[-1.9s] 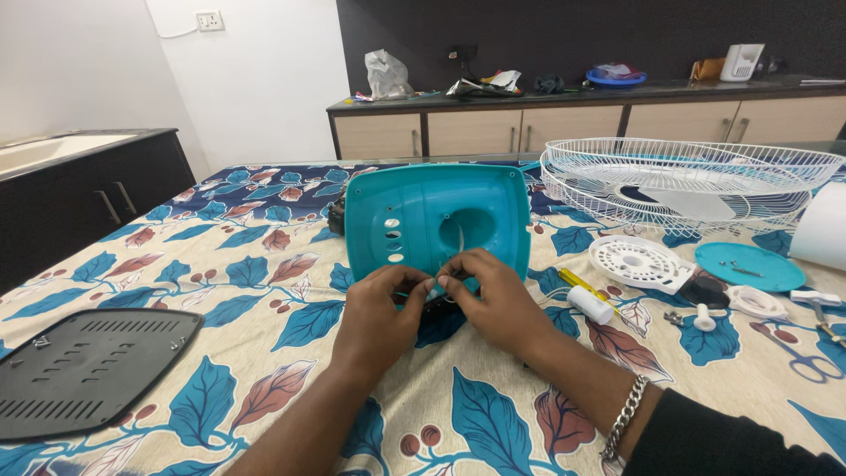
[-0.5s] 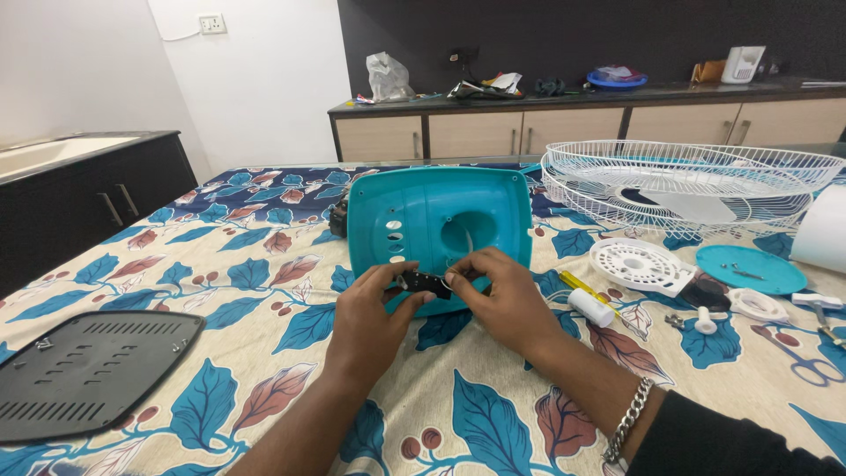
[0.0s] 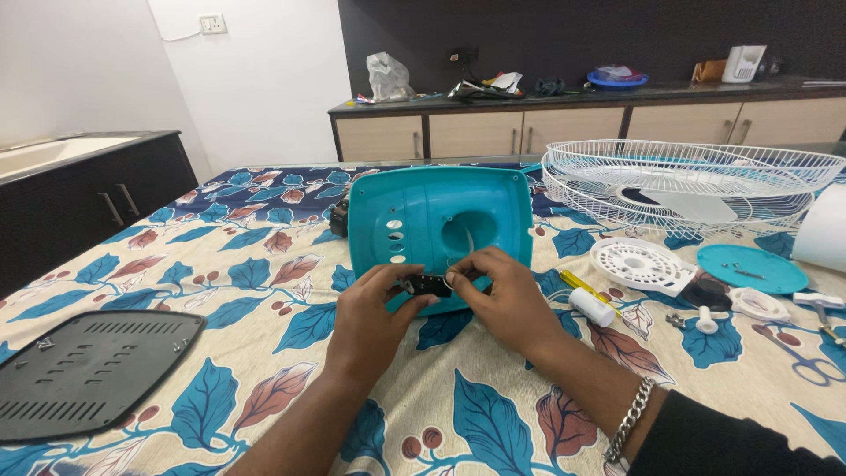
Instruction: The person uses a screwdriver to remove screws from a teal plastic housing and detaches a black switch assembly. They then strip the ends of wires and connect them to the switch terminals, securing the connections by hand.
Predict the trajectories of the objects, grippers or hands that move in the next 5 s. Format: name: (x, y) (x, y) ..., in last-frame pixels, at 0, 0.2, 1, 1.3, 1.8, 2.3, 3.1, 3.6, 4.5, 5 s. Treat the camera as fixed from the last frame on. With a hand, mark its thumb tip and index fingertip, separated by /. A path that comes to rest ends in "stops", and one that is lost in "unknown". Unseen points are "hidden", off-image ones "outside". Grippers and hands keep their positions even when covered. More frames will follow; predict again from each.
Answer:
black switch assembly: (428, 284) (428, 285) (430, 289) (424, 300) (432, 323) stops
small metal scissors: (800, 357) (800, 357) (800, 357) (800, 357) (800, 357) (800, 357) (800, 357) (785, 349) (727, 225) (466, 265)
left hand: (434, 302)/(420, 271) (436, 303)/(421, 271) (438, 309)/(425, 277) (429, 315)/(419, 284) (454, 269)/(450, 250) (440, 254)/(440, 248) (458, 278)/(455, 266) (454, 273)/(450, 250) (443, 268)/(441, 258) (439, 264)/(440, 254)
right hand: (452, 278)/(451, 275) (452, 278)/(453, 275) (450, 282)/(453, 278) (451, 276)/(453, 271) (453, 273)/(452, 268) (602, 279)/(615, 266) (791, 370)/(828, 352) (796, 370)/(826, 335) (758, 200)/(719, 227) (460, 280)/(485, 292)

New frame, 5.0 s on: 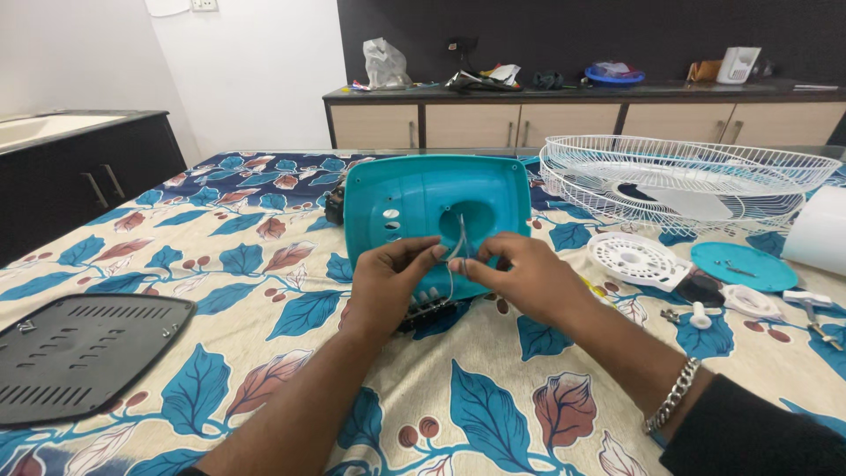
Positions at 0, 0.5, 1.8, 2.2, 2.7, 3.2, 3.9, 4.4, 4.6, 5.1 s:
black switch assembly: (431, 308) (431, 308) (452, 301) (447, 302) (445, 301) (449, 299) (446, 303) (447, 303) (449, 294) (445, 306)
small metal scissors: (467, 254) (454, 277) (471, 253) (470, 259) (475, 252) (470, 255) (462, 259) (459, 280) (461, 276) (460, 263)
left hand: (437, 254)/(438, 244) (439, 256)/(433, 229) (442, 256)/(419, 232) (449, 271)/(448, 255) (445, 265)/(442, 257) (445, 268)/(433, 242) (441, 265)/(418, 230) (447, 268)/(411, 229) stops
right hand: (458, 270)/(482, 283) (448, 292)/(476, 298) (463, 267)/(477, 283) (457, 286)/(479, 275) (460, 288)/(489, 236) (465, 266)/(484, 236) (449, 290)/(477, 249) (447, 320)/(459, 277) (444, 316)/(464, 271) (450, 288)/(479, 288)

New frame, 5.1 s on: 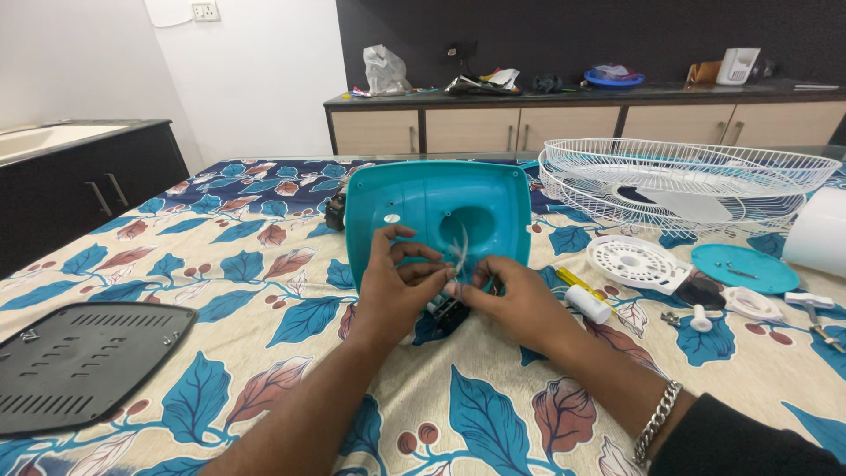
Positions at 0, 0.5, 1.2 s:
small metal scissors: (460, 268) (457, 279) (505, 233)
right hand: (451, 293)/(480, 294) (454, 301)/(483, 311) (488, 241)/(502, 276)

